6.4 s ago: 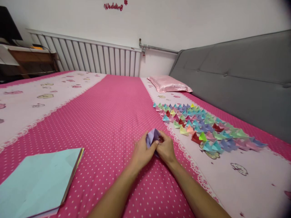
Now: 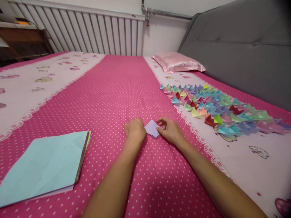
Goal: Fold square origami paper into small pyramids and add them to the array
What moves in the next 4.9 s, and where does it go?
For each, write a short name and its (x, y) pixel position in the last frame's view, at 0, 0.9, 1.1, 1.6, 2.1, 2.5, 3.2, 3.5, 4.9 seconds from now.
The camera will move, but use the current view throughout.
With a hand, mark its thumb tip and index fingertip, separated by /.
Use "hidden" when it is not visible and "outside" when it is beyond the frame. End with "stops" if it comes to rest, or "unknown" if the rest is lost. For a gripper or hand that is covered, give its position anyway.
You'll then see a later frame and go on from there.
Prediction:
purple origami paper: (152, 128) (153, 123) (153, 123) (153, 127) (158, 110) (158, 115) (156, 118) (156, 120) (160, 120)
left hand: (141, 128)/(142, 127) (156, 121)/(154, 119) (156, 117)/(154, 120) (158, 119)/(154, 120) (160, 119)/(158, 118) (156, 119)/(155, 122) (148, 113)/(154, 114) (148, 114)/(155, 115) (158, 117)/(155, 120)
right hand: (158, 128)/(157, 123) (158, 122)/(158, 115) (158, 122)/(159, 117) (159, 123)/(161, 123) (160, 120)/(159, 116) (163, 118)/(163, 115) (170, 120)/(166, 112) (167, 121)/(164, 115) (163, 117)/(165, 118)

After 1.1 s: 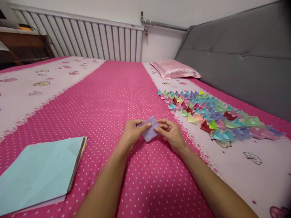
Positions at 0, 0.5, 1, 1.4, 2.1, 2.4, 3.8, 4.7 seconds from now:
purple origami paper: (150, 129) (150, 133) (154, 117) (155, 121) (153, 124) (153, 126) (157, 126) (157, 125)
left hand: (153, 124)/(151, 127) (155, 126)/(151, 126) (157, 125)/(155, 125) (153, 125)/(152, 128) (145, 119)/(151, 120) (145, 121)/(152, 122) (155, 123)/(152, 127) (147, 128)/(150, 121)
right hand: (155, 129)/(156, 123) (156, 130)/(158, 130) (157, 127)/(156, 122) (159, 124)/(160, 122) (167, 127)/(162, 119) (163, 127)/(160, 122) (160, 124)/(162, 124) (166, 119)/(167, 117)

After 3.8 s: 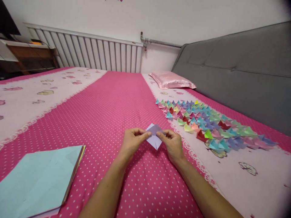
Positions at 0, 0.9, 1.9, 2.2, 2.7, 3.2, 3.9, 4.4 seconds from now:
purple origami paper: (154, 136) (154, 134) (152, 140) (153, 141) (149, 138) (148, 137) (146, 137) (148, 140)
left hand: (152, 133)/(149, 136) (145, 137)/(148, 130) (155, 137)/(155, 141) (156, 138)/(155, 143) (150, 133)/(151, 137) (147, 132)/(150, 135) (145, 132)/(147, 134) (149, 135)/(151, 140)
right hand: (157, 133)/(159, 134) (163, 128)/(164, 127) (157, 134)/(158, 128) (157, 134)/(157, 129) (159, 135)/(155, 129) (157, 140)/(153, 134) (155, 140)/(152, 135) (155, 136)/(154, 134)

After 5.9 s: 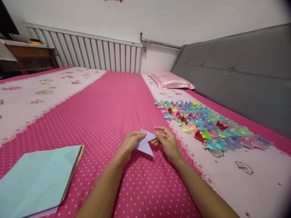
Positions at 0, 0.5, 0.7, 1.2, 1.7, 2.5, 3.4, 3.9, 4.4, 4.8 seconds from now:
purple origami paper: (146, 142) (151, 136) (153, 139) (154, 137) (154, 133) (153, 135) (148, 132) stops
left hand: (148, 132)/(150, 139) (153, 132)/(152, 140) (152, 134)/(152, 138) (155, 141)/(154, 142) (150, 135)/(150, 135) (147, 136)/(150, 137) (150, 134)/(152, 132) (150, 135)/(152, 133) (148, 134)/(149, 133) (148, 133)/(149, 133)
right hand: (155, 132)/(154, 129) (154, 135)/(155, 137) (154, 137)/(156, 139) (154, 138)/(155, 135) (160, 131)/(158, 133) (159, 131)/(157, 128) (156, 134)/(151, 129) (156, 134)/(151, 133) (158, 133)/(158, 129) (159, 132)/(157, 132)

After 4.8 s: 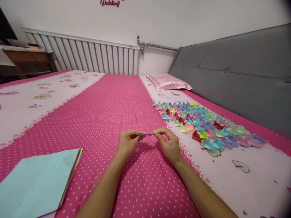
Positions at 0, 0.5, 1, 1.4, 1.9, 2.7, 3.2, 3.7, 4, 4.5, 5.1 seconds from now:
purple origami paper: (145, 134) (146, 137) (151, 133) (149, 133) (148, 136) (155, 142) (155, 139) (151, 133) (152, 134) (155, 139) (152, 140)
left hand: (145, 135)/(146, 135) (148, 139)/(150, 138) (151, 136)/(150, 138) (148, 133)/(149, 134) (146, 133)/(148, 135) (151, 134)/(155, 135) (155, 138)/(159, 138) (152, 134)/(155, 132) (153, 133)/(155, 134) (158, 143)/(158, 143) (160, 143)/(158, 144)
right hand: (157, 134)/(155, 133) (152, 138)/(151, 138) (153, 135)/(153, 138) (155, 133)/(150, 132) (151, 138)/(149, 135) (155, 139)/(151, 135) (157, 137)/(151, 132) (153, 136)/(149, 128) (152, 137)/(156, 122) (157, 132)/(156, 134) (154, 135)/(154, 137)

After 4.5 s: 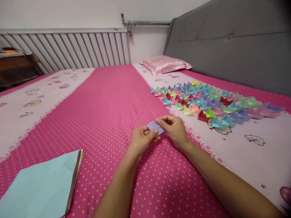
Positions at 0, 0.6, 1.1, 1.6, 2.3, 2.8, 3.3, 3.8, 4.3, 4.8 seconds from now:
purple origami paper: (156, 127) (153, 129) (152, 129) (151, 141) (152, 141) (151, 140) (151, 140) (150, 142) (152, 134) (153, 130)
left hand: (160, 131)/(160, 131) (162, 130)/(160, 132) (159, 129)/(158, 136) (145, 145)/(148, 140) (148, 146)/(152, 146) (147, 140)/(150, 145) (143, 137)/(145, 138) (147, 141)/(147, 140) (150, 131)/(149, 130) (148, 127)/(150, 132)
right hand: (157, 120)/(157, 122) (154, 123)/(155, 125) (152, 125)/(154, 130) (149, 138)/(151, 132) (158, 142)/(155, 141) (157, 141)/(155, 142) (155, 138)/(154, 138) (153, 140)/(154, 139) (151, 129)/(151, 128) (154, 123)/(153, 124)

